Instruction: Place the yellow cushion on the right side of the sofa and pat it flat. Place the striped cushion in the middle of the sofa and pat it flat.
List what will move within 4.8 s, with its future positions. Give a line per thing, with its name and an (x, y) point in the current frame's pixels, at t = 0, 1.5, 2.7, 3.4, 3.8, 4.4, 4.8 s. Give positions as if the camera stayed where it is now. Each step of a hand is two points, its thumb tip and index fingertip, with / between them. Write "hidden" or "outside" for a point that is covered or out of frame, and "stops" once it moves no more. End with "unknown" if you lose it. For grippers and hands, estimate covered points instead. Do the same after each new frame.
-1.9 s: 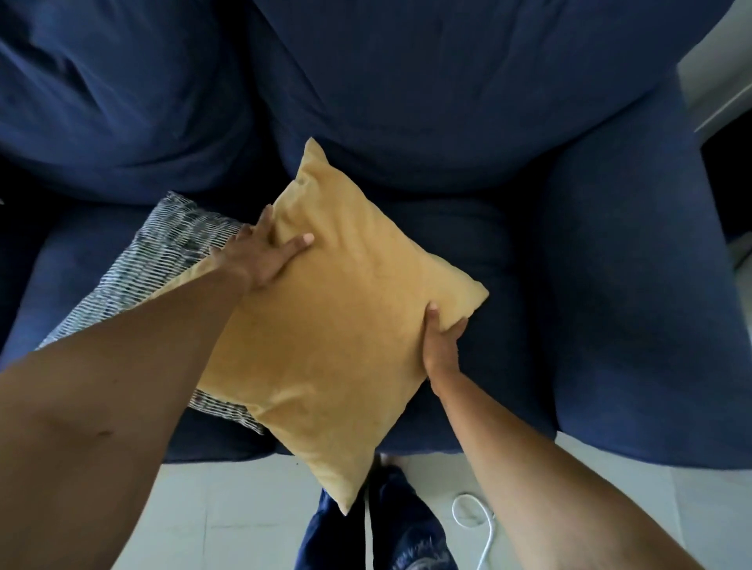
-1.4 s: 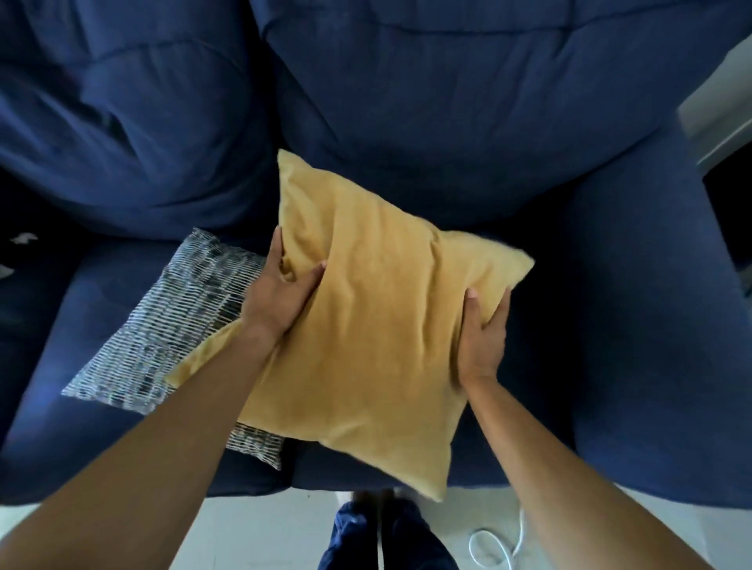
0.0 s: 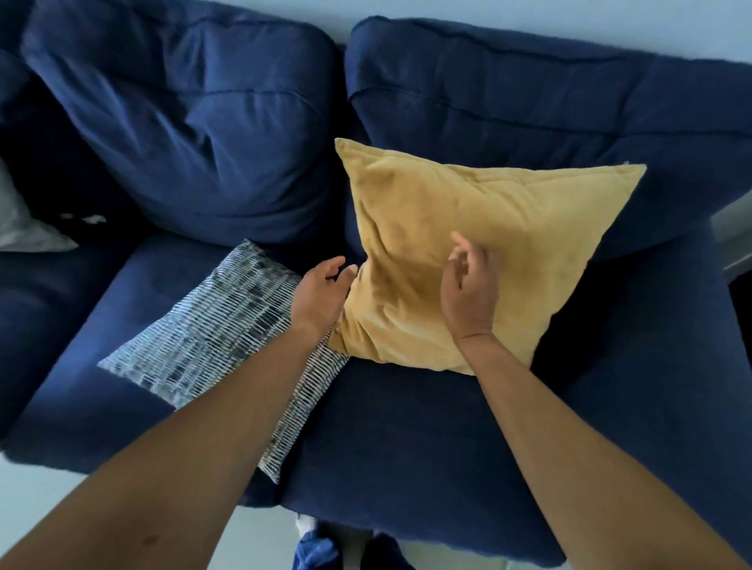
black-and-white striped cushion: (223, 347) (153, 209) (209, 201) stops
left hand: (354, 264)/(342, 256) (97, 202)/(100, 203) (161, 157)/(152, 121) (160, 171)/(149, 140) (188, 170)/(185, 137) (180, 186)/(171, 153) (196, 184)/(187, 145)
right hand: (456, 254)/(456, 233) (209, 216)/(265, 199) (179, 156)/(179, 117) (256, 179)/(264, 146) (219, 163)/(220, 128) (242, 188)/(248, 152) (203, 184)/(207, 144)

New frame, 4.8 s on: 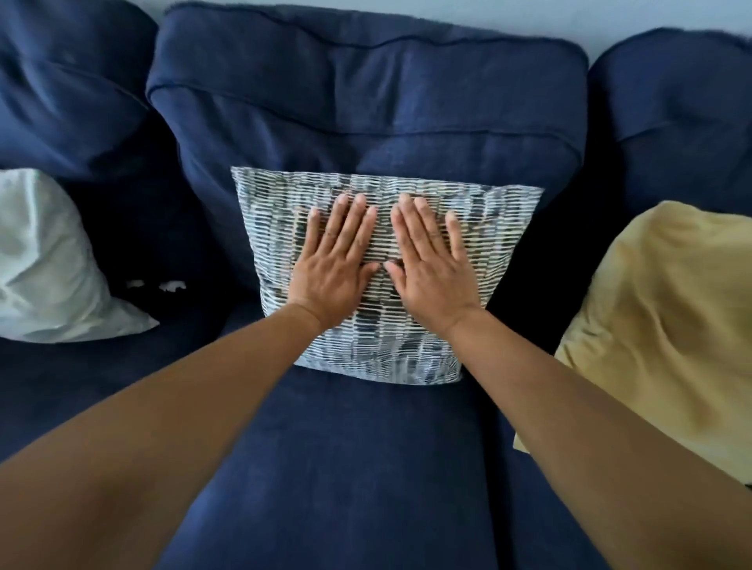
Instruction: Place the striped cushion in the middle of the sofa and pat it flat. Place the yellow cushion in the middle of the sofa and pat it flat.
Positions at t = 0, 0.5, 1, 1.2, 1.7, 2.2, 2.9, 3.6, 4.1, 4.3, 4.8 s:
yellow cushion: (676, 335) (676, 335) (676, 335) (676, 335) (676, 335) (676, 335) (690, 341) outside outside outside outside
left hand: (379, 260)/(367, 208) (372, 313)/(360, 224) (384, 265)/(356, 195) (340, 248)/(305, 198) (359, 255)/(331, 205) (467, 278)/(448, 225) outside/(621, 250) outside/(666, 247) outside/(725, 211) outside outside/(735, 199)
right hand: (389, 259)/(401, 206) (382, 290)/(407, 212) (405, 257)/(426, 196) (447, 249)/(461, 197) (460, 250)/(479, 199) (579, 294)/(577, 260) outside outside outside outside outside

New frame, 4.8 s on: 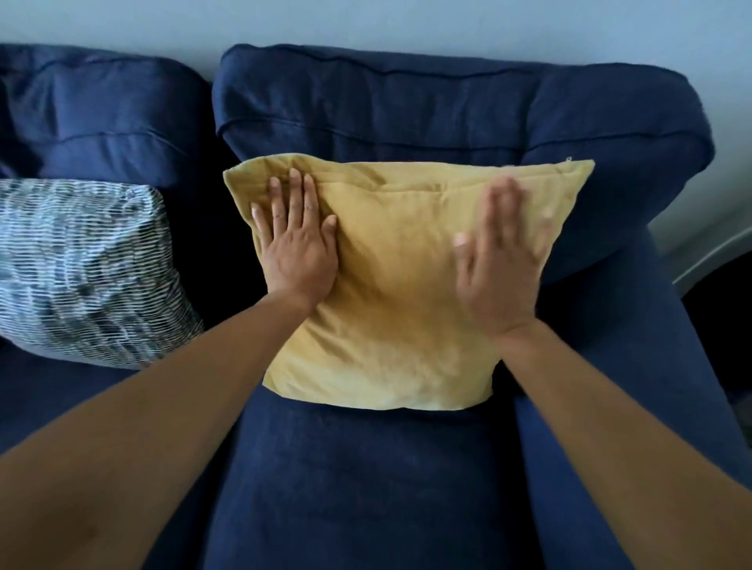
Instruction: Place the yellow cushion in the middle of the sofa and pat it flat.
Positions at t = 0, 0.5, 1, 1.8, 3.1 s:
left hand: (326, 215)/(300, 177) (404, 249)/(380, 194) (332, 261)/(306, 220) (350, 214)/(329, 171) (309, 247)/(291, 196)
right hand: (466, 231)/(494, 185) (493, 246)/(526, 214) (378, 288)/(384, 240) (481, 215)/(502, 178) (471, 254)/(503, 218)

